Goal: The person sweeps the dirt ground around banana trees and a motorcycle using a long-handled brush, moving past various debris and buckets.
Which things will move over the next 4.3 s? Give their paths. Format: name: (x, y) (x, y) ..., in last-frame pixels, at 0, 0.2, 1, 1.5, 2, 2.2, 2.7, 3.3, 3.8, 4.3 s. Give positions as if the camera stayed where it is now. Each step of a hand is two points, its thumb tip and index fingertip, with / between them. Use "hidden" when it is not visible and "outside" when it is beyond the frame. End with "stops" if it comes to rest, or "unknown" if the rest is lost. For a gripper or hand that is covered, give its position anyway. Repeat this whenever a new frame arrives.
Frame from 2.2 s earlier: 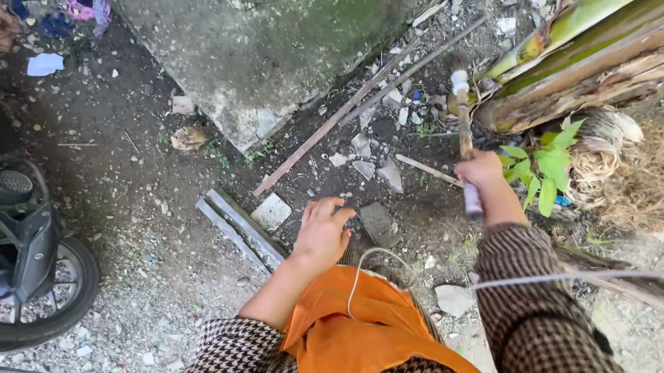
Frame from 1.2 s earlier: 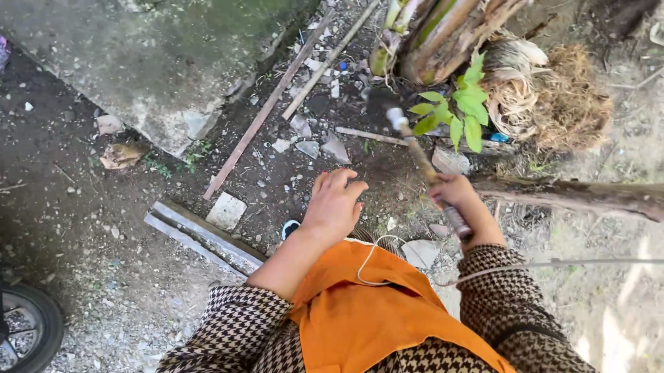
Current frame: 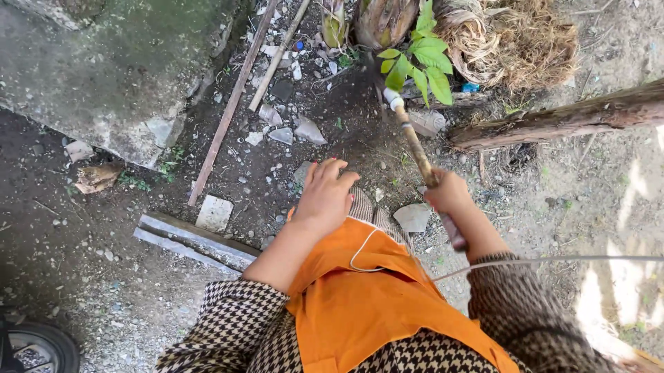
long-handled brush: (418, 153) (394, 179) (433, 224) (452, 281) (409, 344) (459, 289) (406, 318) (429, 337) (529, 340) (531, 356)
short pale stick: (379, 95) (344, 108) (377, 111) stops
left hand: (350, 197)/(355, 176) (350, 205)/(357, 186) (341, 305)/(349, 287) (368, 358)/(377, 341) outside outside outside outside outside outside
right hand: (424, 195)/(430, 174) (413, 224)/(414, 200) (431, 266)/(436, 245) (454, 317)/(458, 299) outside/(423, 355) (463, 331)/(466, 313) (421, 360)/(420, 339) outside/(440, 348) (509, 362)/(509, 353) outside

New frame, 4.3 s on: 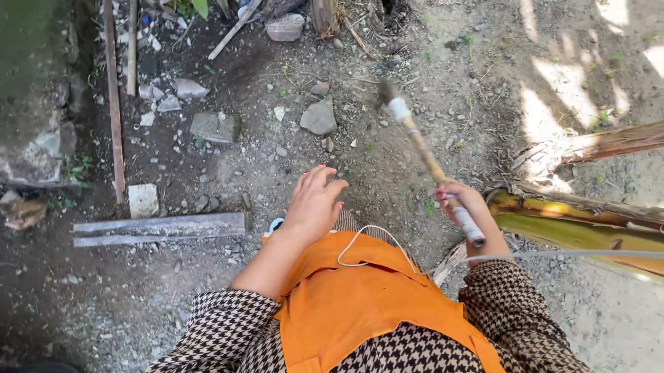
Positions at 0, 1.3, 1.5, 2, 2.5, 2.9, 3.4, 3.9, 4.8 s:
long-handled brush: (427, 159) (363, 113) (357, 113) (352, 95) (370, 125) (384, 172) (395, 229) (432, 225) (443, 215)
left hand: (338, 205)/(343, 185) (287, 89)/(298, 71) (291, 96)/(302, 80) (292, 103)/(304, 87) (294, 115)/(306, 96) (311, 165)/(321, 131) (342, 215)/(361, 186) (376, 205)/(396, 191) (428, 122)/(446, 110)
right hand: (440, 189)/(438, 181) (358, 156)/(363, 136) (346, 142)/(353, 134) (346, 128)/(353, 115) (366, 162)/(370, 149) (387, 221)/(387, 197) (386, 265)/(387, 258) (414, 250)/(415, 246) (447, 185)/(450, 182)

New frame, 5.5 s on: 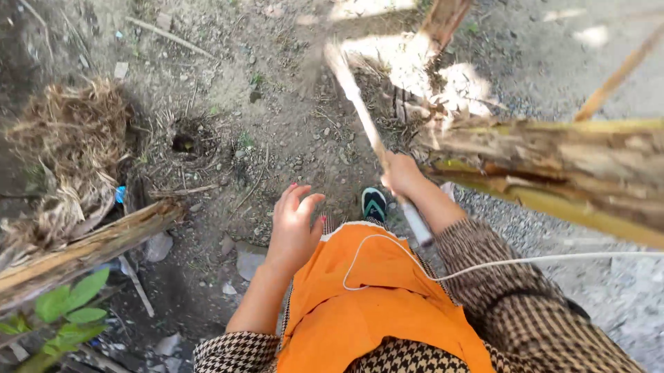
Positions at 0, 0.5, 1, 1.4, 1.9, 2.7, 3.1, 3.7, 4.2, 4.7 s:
long-handled brush: (373, 140) (318, 134) (258, 100) (256, 64) (298, 24) (281, 3) outside outside outside outside
left hand: (321, 220)/(320, 197) (291, 186)/(285, 164) (219, 103)/(212, 77) (194, 95)/(186, 68) (189, 70)/(180, 41) outside outside outside outside outside
right hand: (385, 178)/(383, 163) (337, 158)/(332, 148) (263, 113)/(272, 116) (266, 103)/(265, 91) (305, 66)/(312, 60) (307, 31)/(311, 23) outside outside outside outside

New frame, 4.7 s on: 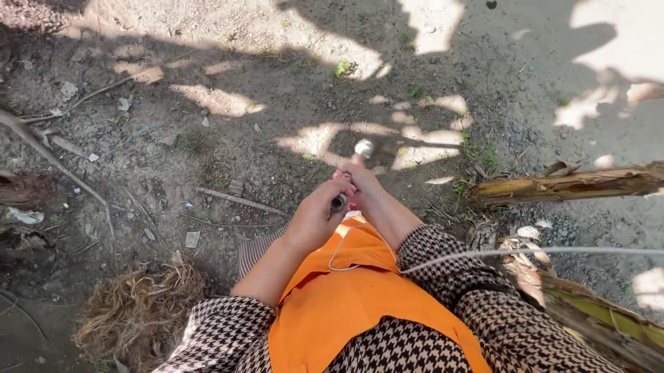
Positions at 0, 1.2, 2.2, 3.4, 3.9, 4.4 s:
long-handled brush: (353, 171) (335, 75) (253, 108) (193, 294) (224, 245) (237, 241)
left hand: (348, 207)/(349, 192) (363, 93)/(347, 87) (247, 194)/(241, 184) (214, 323)/(195, 326) (225, 316)/(209, 316) (226, 309)/(212, 308)
right hand: (340, 171)/(345, 168) (335, 96)/(337, 102) (286, 123)/(276, 119) (233, 262)/(208, 268) (249, 224)/(243, 228) (267, 223)/(251, 234)

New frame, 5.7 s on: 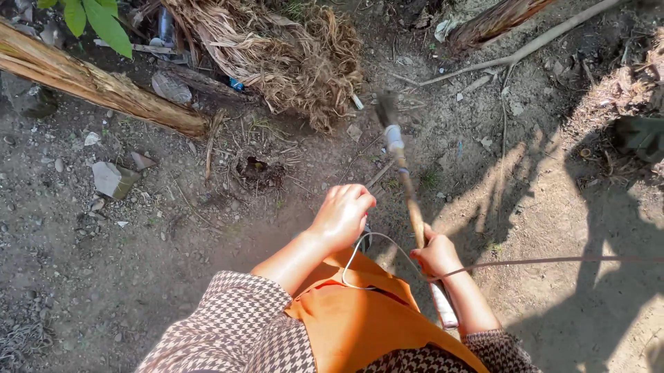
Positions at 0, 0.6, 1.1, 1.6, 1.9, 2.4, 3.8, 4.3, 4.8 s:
long-handled brush: (412, 205) (445, 194) (460, 180) (495, 142) (410, 121) (442, 114) (539, 168) (537, 154) (557, 92)
left hand: (361, 212)/(371, 206) (407, 209)/(416, 198) (428, 196)/(438, 184) (433, 138)/(443, 130) (431, 108)/(441, 101) (432, 98)/(443, 91) (574, 106)/(586, 101) (586, 113)/(598, 110) (600, 74)/(614, 70)
right hand: (413, 251)/(419, 233) (451, 235)/(447, 212) (460, 212)/(458, 203) (483, 179)/(484, 168) (416, 159)/(414, 153) (443, 149)/(443, 141) (549, 198)/(543, 191) (544, 182)/(541, 176) (561, 117)/(557, 115)

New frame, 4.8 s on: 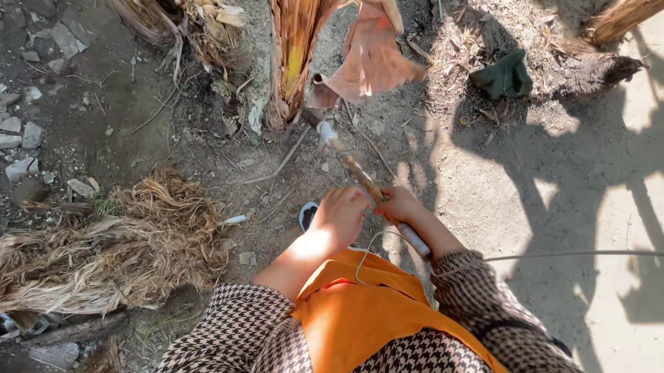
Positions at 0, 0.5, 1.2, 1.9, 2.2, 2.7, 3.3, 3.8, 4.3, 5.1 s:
long-handled brush: (364, 181) (407, 174) (445, 226) (483, 203) (494, 215) (476, 193) (431, 117) (454, 101) (472, 117) (521, 163)
left hand: (358, 217)/(368, 206) (365, 182)/(372, 172) (429, 198)/(439, 185) (469, 187)/(484, 179) (459, 178)/(478, 165) (441, 161)/(454, 147) (428, 111)/(430, 90) (413, 88)/(419, 67) (434, 110)/(439, 95) (484, 159)/(491, 143)
right hand: (380, 211)/(380, 200) (409, 199)/(408, 185) (476, 256)/(459, 242) (491, 226)/(485, 224) (510, 239)/(501, 230) (495, 222)/(481, 200) (446, 145)/(441, 133) (458, 137)/(452, 127) (473, 152)/(468, 136) (531, 189)/(530, 171)

